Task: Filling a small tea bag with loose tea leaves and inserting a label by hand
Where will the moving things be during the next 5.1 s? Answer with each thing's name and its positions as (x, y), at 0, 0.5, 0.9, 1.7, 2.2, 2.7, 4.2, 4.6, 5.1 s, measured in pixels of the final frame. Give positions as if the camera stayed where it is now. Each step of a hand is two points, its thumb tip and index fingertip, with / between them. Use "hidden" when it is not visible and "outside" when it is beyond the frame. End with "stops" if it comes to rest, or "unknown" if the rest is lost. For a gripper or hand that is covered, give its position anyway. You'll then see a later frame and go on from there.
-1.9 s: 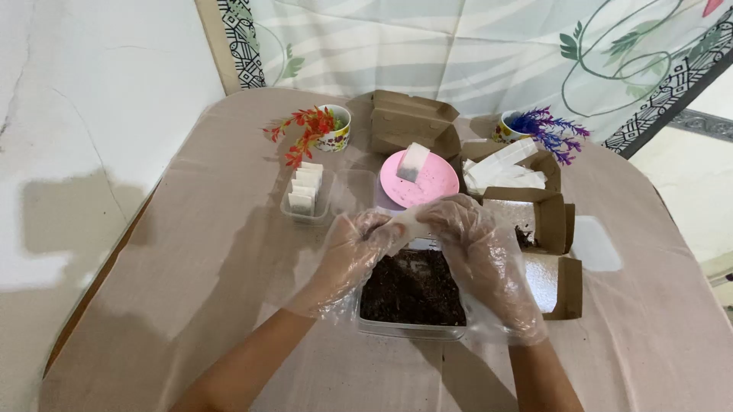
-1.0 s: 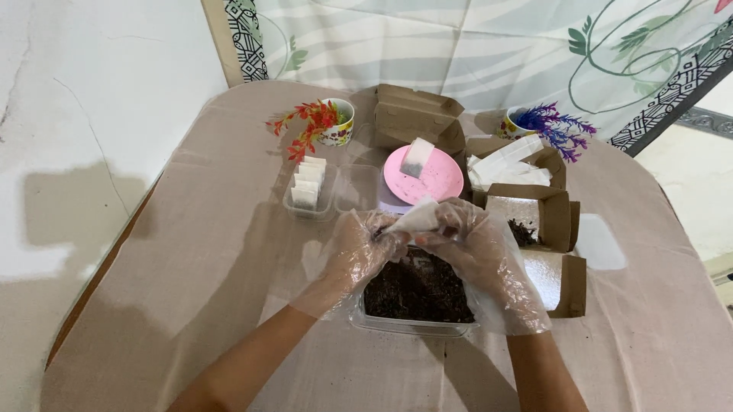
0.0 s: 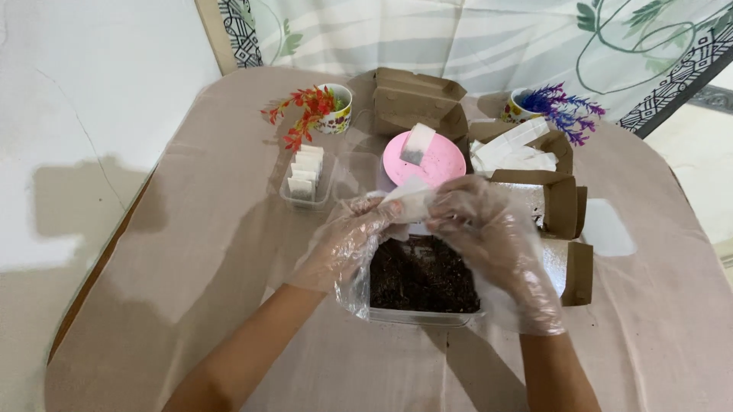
white paper tea bag: (409, 203) (387, 183) (389, 187) (392, 188) (393, 190) (394, 190) (394, 194) (399, 200) (416, 218)
left hand: (408, 200)/(408, 203) (376, 181)/(378, 189) (372, 187)/(375, 191) (385, 190)/(376, 196) (390, 182)/(390, 194) (385, 184)/(381, 196) (385, 192)/(385, 202) (406, 198)/(399, 217) (412, 216)/(407, 227)
right hand: (438, 215)/(437, 209) (428, 262)/(415, 261) (423, 250)/(419, 248) (444, 248)/(435, 247) (424, 258)/(421, 254) (415, 263)/(419, 254) (415, 248)/(414, 250) (440, 243)/(432, 236) (437, 230)/(436, 222)

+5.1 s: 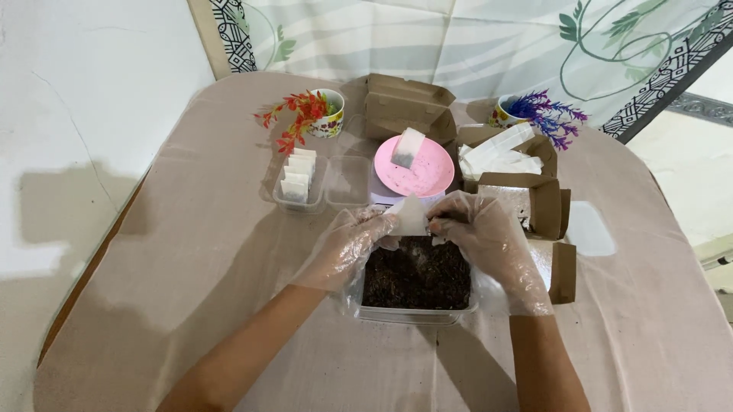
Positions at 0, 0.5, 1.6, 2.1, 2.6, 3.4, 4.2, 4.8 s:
white paper tea bag: (407, 217) (409, 225) (391, 210) (386, 203) (389, 201) (382, 201) (379, 195) (379, 193)
left hand: (402, 215)/(398, 226) (383, 225)/(398, 227) (383, 213)/(382, 215) (378, 206)/(380, 206) (381, 203)/(383, 204) (376, 204)/(373, 205) (375, 197)/(378, 199) (372, 196)/(376, 199)
right hand: (427, 228)/(426, 221) (452, 228)/(431, 224) (432, 253)/(416, 253) (420, 242)/(416, 238) (405, 250)/(403, 248) (396, 266)/(393, 252) (401, 253)/(403, 239) (414, 254)/(414, 249)

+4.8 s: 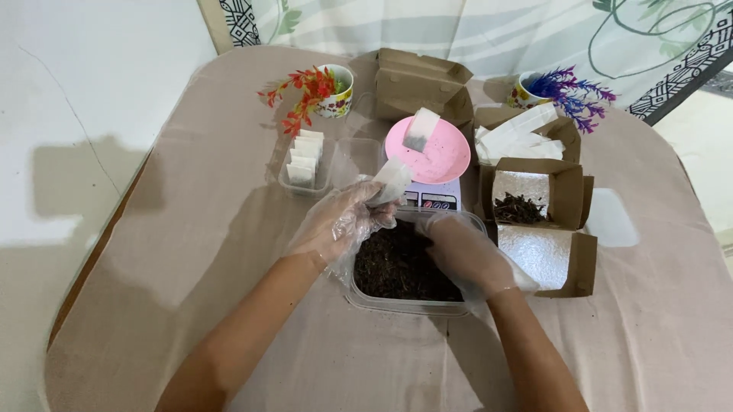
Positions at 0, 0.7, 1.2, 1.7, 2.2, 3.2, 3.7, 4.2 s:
white paper tea bag: (389, 182) (399, 194) (419, 211) (423, 218) (427, 225) (413, 208) (408, 201) (422, 217)
left hand: (382, 185)/(386, 188) (392, 197)/(395, 199) (404, 207)/(402, 219) (408, 216)/(403, 229) (411, 221)/(410, 231) (405, 208)/(405, 215) (398, 203)/(400, 205) (413, 213)/(419, 213)
right hand: (424, 245)/(424, 239) (415, 247)/(415, 238) (451, 230)/(449, 214) (454, 226)/(442, 224) (461, 236)/(449, 225) (429, 231)/(430, 228) (422, 243)/(416, 244) (449, 232)/(450, 218)

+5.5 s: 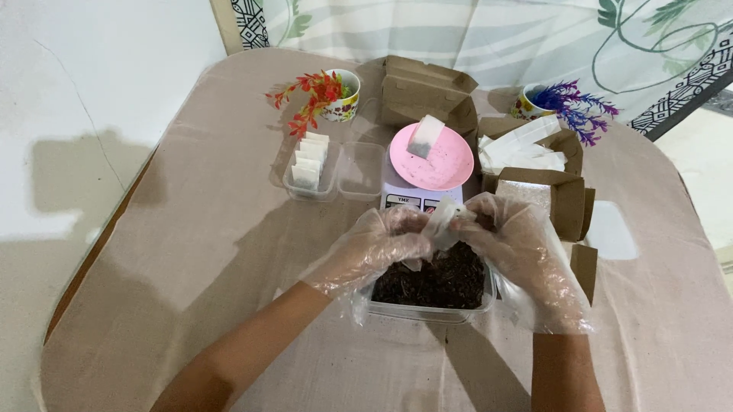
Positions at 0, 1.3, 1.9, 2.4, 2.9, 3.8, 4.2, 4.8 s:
white paper tea bag: (443, 224) (431, 226) (412, 222) (418, 235) (412, 240) (417, 223) (428, 209) (434, 199)
left hand: (433, 241)/(432, 228) (427, 214)/(417, 205) (411, 201)/(404, 200) (427, 229)/(418, 221) (420, 239)/(400, 244) (377, 207)/(392, 200) (415, 219)/(413, 208) (426, 216)/(418, 194)
right hand: (454, 223)/(458, 222) (422, 245)/(418, 236) (424, 259)/(422, 259) (426, 243)/(424, 240) (440, 229)/(439, 236) (417, 256)/(422, 255) (425, 225)/(427, 222) (425, 217)/(432, 198)

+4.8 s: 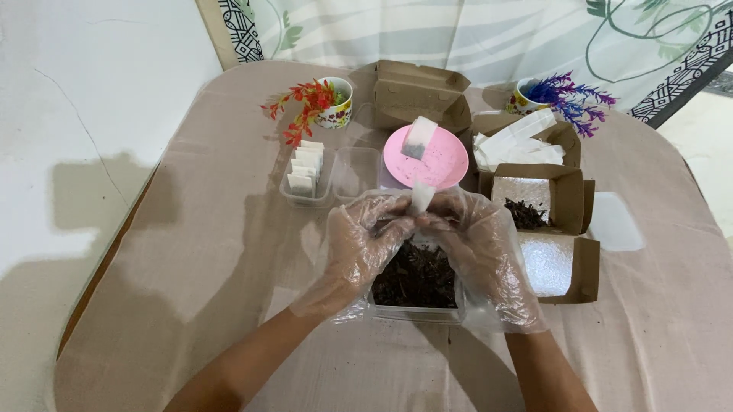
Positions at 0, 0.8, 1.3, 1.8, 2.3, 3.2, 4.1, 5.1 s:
white paper tea bag: (420, 200) (410, 197) (412, 200) (417, 204) (415, 203) (393, 202) (404, 192) (412, 209)
left hand: (413, 217)/(406, 196) (415, 211)/(404, 193) (402, 212)/(393, 206) (415, 215)/(402, 216) (416, 214)/(402, 216) (378, 210)/(392, 189) (409, 207)/(404, 197) (406, 208)/(399, 210)
right hand: (412, 219)/(418, 200) (417, 212)/(426, 191) (428, 220)/(436, 201) (431, 195)/(433, 191) (426, 207)/(428, 205) (402, 209)/(411, 194) (403, 209)/(408, 198) (394, 233)/(403, 226)

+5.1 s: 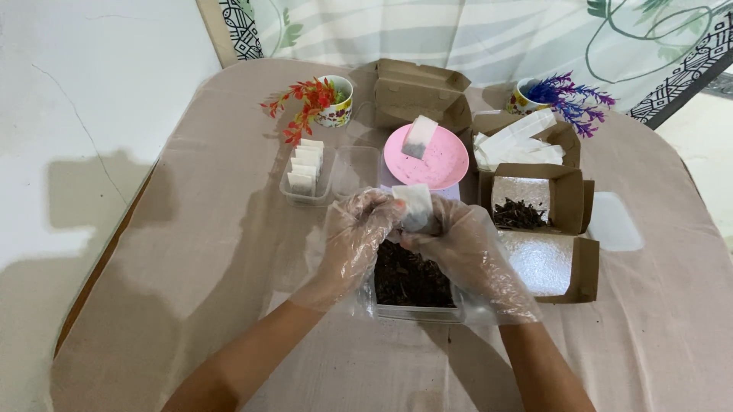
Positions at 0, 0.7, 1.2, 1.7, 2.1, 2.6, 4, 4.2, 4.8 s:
white paper tea bag: (413, 207) (424, 221) (442, 227) (427, 225) (440, 211) (438, 145) hidden (433, 141) (433, 141)
filled white tea bag: (419, 137) (419, 137) (419, 137) (419, 137) (419, 137) (419, 137) (418, 155) (408, 213) (396, 199)
left hand: (408, 206)/(401, 209) (410, 223)/(412, 223) (405, 217)/(403, 210) (433, 247)/(438, 221) (419, 242)/(420, 235) (411, 221)/(404, 231) (406, 203)/(390, 172) (410, 215)/(403, 194) (395, 194)/(395, 198)
right hand: (395, 232)/(405, 225) (423, 227)/(427, 218) (437, 234)/(439, 234) (426, 234)/(438, 237) (450, 207)/(454, 200) (446, 138)/(452, 140) (417, 139)/(416, 140) (413, 205)/(410, 200) (400, 234)/(399, 221)

